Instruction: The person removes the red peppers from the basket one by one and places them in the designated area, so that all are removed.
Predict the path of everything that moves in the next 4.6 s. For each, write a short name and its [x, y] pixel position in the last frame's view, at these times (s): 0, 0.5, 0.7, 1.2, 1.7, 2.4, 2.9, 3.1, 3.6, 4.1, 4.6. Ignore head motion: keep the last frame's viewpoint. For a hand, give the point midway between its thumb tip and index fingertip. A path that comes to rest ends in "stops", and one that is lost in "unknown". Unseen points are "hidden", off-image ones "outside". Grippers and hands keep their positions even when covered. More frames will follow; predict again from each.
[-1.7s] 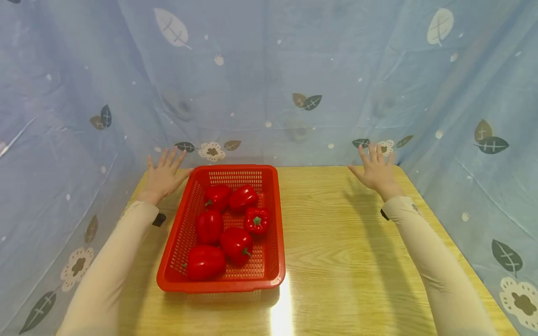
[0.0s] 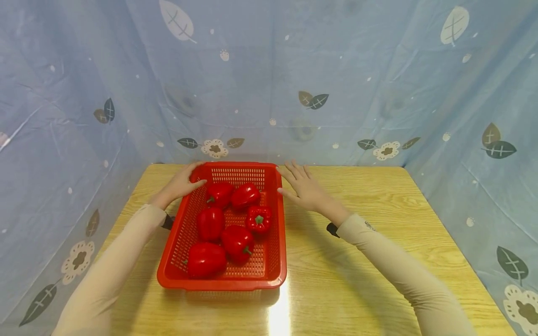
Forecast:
red bell pepper: [259, 220] [259, 220] [259, 220] [259, 220] [259, 220] [257, 218] [256, 214] [256, 209] [263, 196] [275, 184] [294, 180]
right hand: [279, 179] [264, 192] [259, 197] [252, 210] [251, 219] [253, 220] [252, 215] [252, 209] [259, 195] [274, 182] [293, 178]

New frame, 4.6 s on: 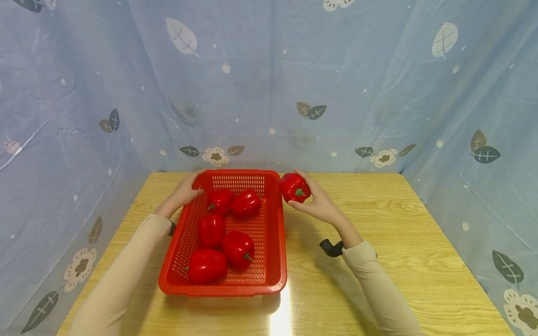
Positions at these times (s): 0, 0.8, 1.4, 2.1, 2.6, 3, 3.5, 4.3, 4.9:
red bell pepper: [294, 189] [322, 192] [339, 197] [354, 198] [359, 197] stops
right hand: [293, 187] [323, 189] [341, 195] [356, 195] [363, 195] [365, 194] [358, 187] [308, 180] [283, 177]

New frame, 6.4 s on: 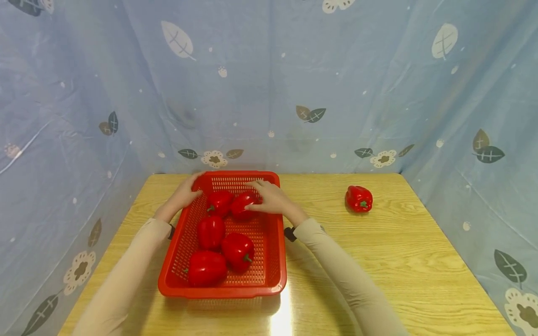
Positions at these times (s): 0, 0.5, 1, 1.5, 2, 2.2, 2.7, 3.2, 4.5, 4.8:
red bell pepper: [245, 206] [245, 206] [245, 206] [246, 205] [245, 197] [247, 193] [259, 180] [278, 171] [322, 192] [324, 195]
right hand: [245, 197] [246, 202] [246, 205] [248, 204] [247, 194] [249, 190] [262, 178] [282, 171] [326, 189] [330, 191]

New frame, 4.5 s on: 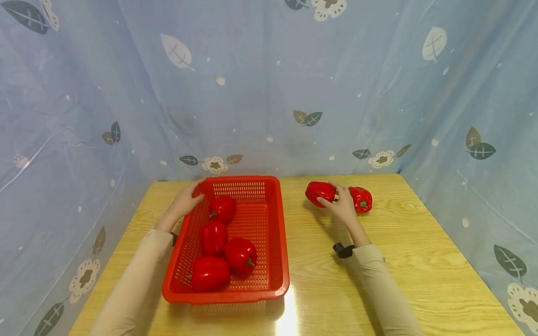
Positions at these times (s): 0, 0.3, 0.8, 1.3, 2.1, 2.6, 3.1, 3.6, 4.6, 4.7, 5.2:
right hand: [326, 190] [329, 193] [331, 195] [331, 196] [316, 188] [296, 188] [274, 188] [256, 185] [234, 185] [233, 185] [229, 191]

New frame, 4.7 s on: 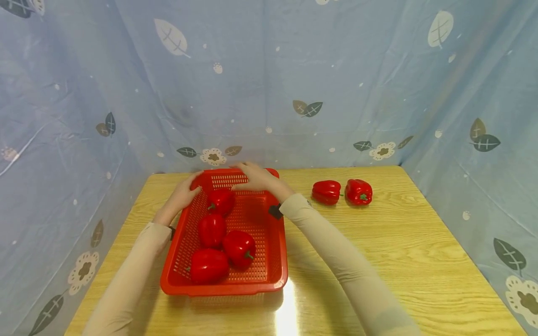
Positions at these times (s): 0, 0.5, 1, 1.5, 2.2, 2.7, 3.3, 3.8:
red bell pepper: [221, 202] [221, 202] [221, 202] [218, 201] [222, 199] [228, 191] [235, 181] [258, 176]
right hand: [231, 178] [227, 184] [223, 193] [217, 201] [222, 198] [228, 188] [237, 180] [260, 175]

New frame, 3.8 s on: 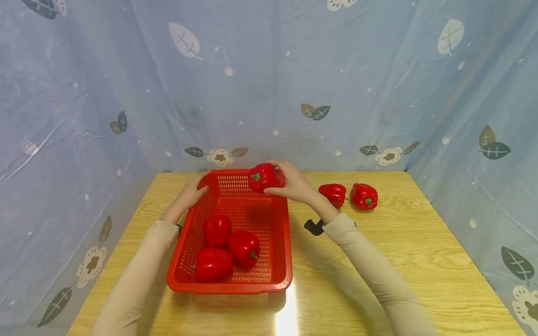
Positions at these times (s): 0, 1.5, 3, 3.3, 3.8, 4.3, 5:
red bell pepper: [265, 177] [301, 193] [302, 197] stops
right hand: [267, 177] [304, 191] [303, 196] [303, 193] [299, 182] [286, 184] [265, 203]

